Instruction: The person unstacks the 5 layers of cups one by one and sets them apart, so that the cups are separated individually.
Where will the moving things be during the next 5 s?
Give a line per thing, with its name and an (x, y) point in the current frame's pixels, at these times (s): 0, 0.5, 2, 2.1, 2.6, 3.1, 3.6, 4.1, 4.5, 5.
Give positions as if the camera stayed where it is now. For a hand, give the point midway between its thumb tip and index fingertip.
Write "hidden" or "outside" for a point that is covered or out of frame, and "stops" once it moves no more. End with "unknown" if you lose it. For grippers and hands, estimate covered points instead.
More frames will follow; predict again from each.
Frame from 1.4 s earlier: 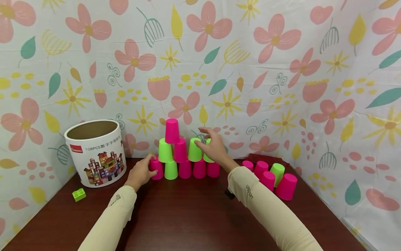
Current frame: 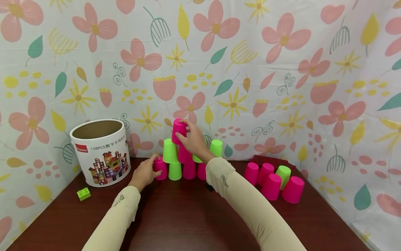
pink plastic cup: (179, 131) (194, 136) (248, 182) (250, 184) (254, 188) (255, 187) (256, 188) (256, 186) stops
right hand: (184, 127) (200, 133) (254, 176) (256, 178) (259, 182) (262, 182) (258, 178) (240, 169) (229, 155) (221, 148)

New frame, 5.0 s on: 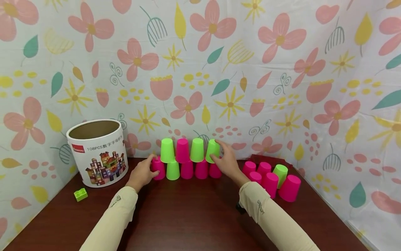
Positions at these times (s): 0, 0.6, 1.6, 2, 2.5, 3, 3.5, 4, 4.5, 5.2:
green plastic cup: (213, 151) (214, 153) (242, 185) (262, 198) (288, 200) (297, 202) stops
right hand: (219, 147) (221, 149) (249, 180) (269, 192) (296, 194) (306, 198) (310, 199) (314, 184) (285, 173) (245, 169)

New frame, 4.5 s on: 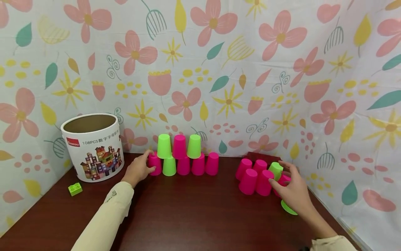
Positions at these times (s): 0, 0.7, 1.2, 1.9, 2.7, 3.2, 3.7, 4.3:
green plastic cup: (194, 146) (194, 146) (194, 146) (194, 146) (194, 146) (199, 149) (210, 163) (233, 182)
right hand: (281, 170) (242, 166) (222, 158) (207, 147) (198, 142) (205, 145) (217, 159) (240, 178)

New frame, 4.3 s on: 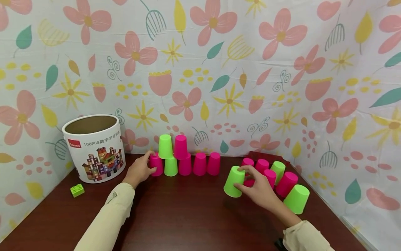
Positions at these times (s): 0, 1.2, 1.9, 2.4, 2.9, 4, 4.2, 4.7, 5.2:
green plastic cup: (235, 181) (273, 197) (276, 199) (276, 196) (276, 196) (275, 190) stops
right hand: (242, 177) (280, 193) (283, 196) (286, 194) (284, 190) (226, 164) (212, 156) (193, 146) (185, 143)

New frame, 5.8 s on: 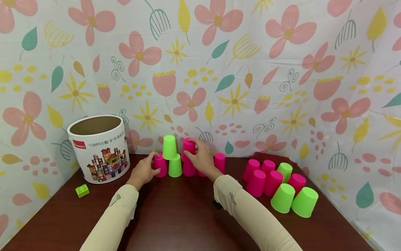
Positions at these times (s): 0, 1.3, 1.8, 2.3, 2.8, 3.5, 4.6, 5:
pink plastic cup: (189, 150) (237, 185) (251, 194) (260, 199) (261, 198) hidden (261, 197) (261, 197)
right hand: (192, 145) (244, 179) (259, 190) (267, 195) (273, 193) (238, 184) (182, 152) (174, 142)

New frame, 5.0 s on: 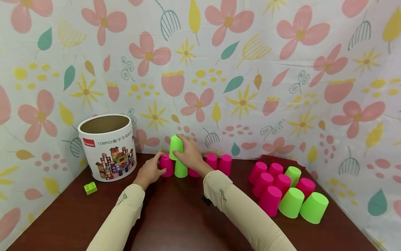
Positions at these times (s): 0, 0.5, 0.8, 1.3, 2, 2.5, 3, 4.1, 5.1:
green plastic cup: (176, 148) (179, 150) (191, 155) (221, 170) (248, 164) (248, 161) (246, 165) (240, 169) (241, 171)
right hand: (182, 143) (183, 144) (196, 150) (227, 164) (256, 159) (257, 156) (254, 160) (250, 164) (245, 153)

